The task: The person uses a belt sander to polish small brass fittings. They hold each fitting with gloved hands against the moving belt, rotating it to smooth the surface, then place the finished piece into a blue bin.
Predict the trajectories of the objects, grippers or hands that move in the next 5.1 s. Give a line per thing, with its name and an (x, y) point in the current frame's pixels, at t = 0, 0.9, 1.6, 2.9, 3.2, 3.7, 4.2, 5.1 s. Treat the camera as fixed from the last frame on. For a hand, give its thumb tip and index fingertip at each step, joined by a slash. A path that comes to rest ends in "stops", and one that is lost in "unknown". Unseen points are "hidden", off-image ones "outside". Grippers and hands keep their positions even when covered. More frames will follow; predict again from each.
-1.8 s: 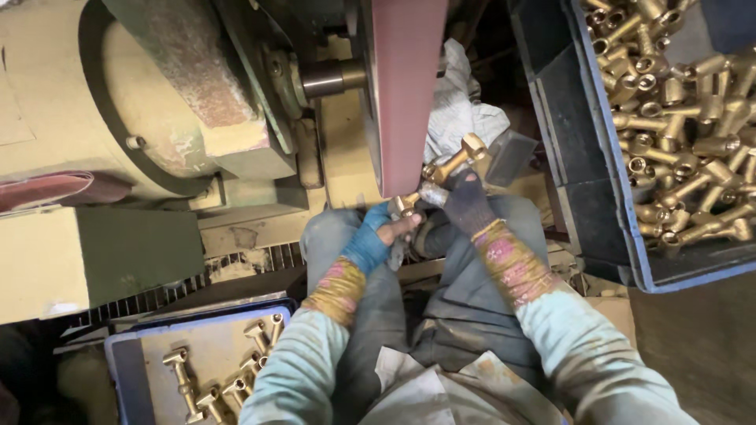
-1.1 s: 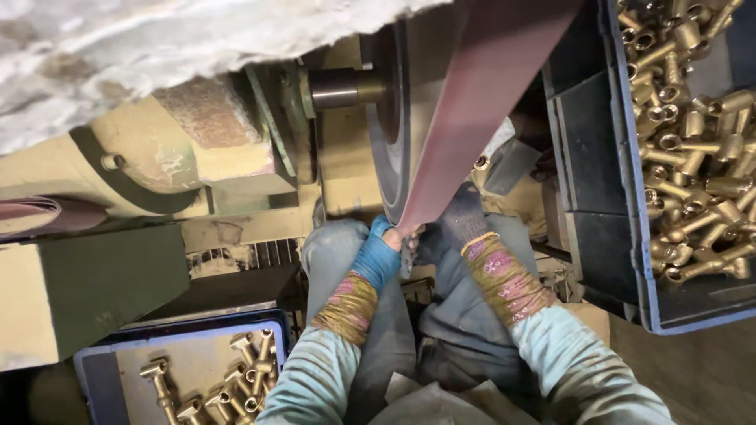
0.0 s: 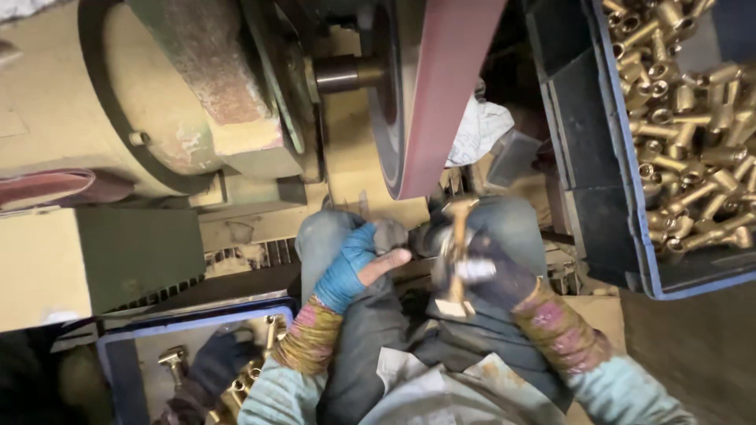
brass double-T fitting: (457, 254) (457, 195) (446, 185) (473, 260) (458, 210) (441, 174) (447, 183) (454, 225)
left hand: (410, 262)/(402, 236) (428, 242)/(426, 228) (419, 218)/(414, 227) (418, 270)/(419, 261) (421, 244)/(422, 243) (428, 217)/(423, 221) (423, 213)/(420, 218) (412, 229)/(412, 226)
right hand: (437, 251)/(448, 221) (442, 212)/(451, 196) (436, 197)/(446, 189) (460, 280)/(472, 245) (447, 227)/(451, 201) (442, 187)/(441, 176) (436, 187)/(437, 174) (435, 247)/(438, 230)

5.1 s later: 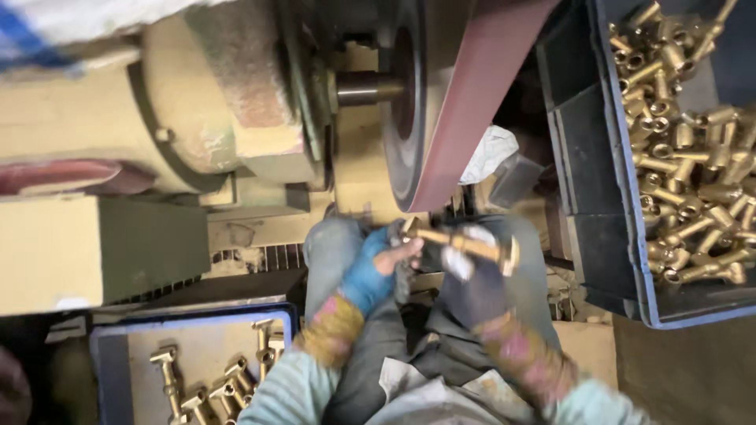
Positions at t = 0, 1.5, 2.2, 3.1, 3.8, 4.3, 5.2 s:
brass double-T fitting: hidden hidden (659, 281) (444, 332) (407, 266) stops
left hand: (417, 244)/(417, 240) (289, 277)/(280, 266) (316, 276)/(313, 258) (418, 327)/(408, 284) (402, 243)/(398, 240) (413, 234)/(411, 230) (406, 237)/(402, 227)
right hand: (439, 262)/(444, 246) (604, 160)/(601, 151) (667, 277)/(648, 257) (451, 359)/(449, 333) (398, 286)/(394, 254) (405, 282)/(403, 254) (393, 276)/(395, 256)

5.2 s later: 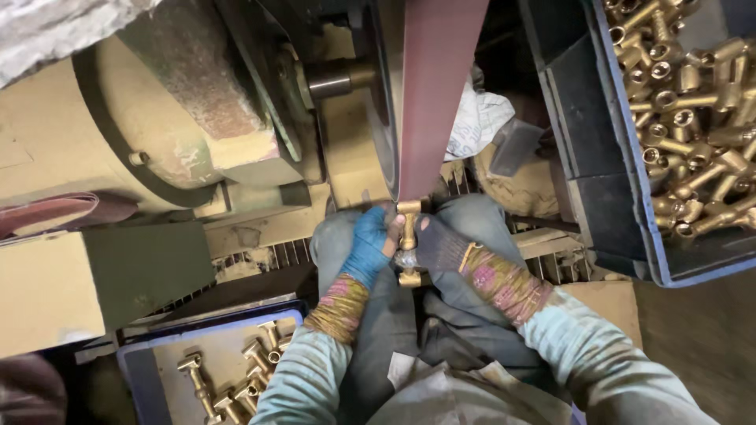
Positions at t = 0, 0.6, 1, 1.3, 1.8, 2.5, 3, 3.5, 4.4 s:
brass double-T fitting: (409, 242) (407, 245) (407, 237) (411, 251) (409, 242) (411, 237) (439, 283) (428, 259) (417, 239)
left hand: (401, 217)/(396, 207) (393, 212)/(401, 209) (394, 210)/(402, 214) (402, 223)/(399, 217) (397, 221)/(389, 208) (392, 215)/(402, 211) (424, 276)/(418, 243) (414, 246)/(410, 223) (407, 223)/(409, 211)
right hand: (392, 257)/(392, 237) (406, 256)/(400, 242) (402, 251)/(392, 230) (399, 269)/(392, 251) (403, 264)/(396, 246) (394, 233)/(388, 219) (437, 301)/(425, 264) (433, 257)/(425, 245) (402, 234)/(393, 228)

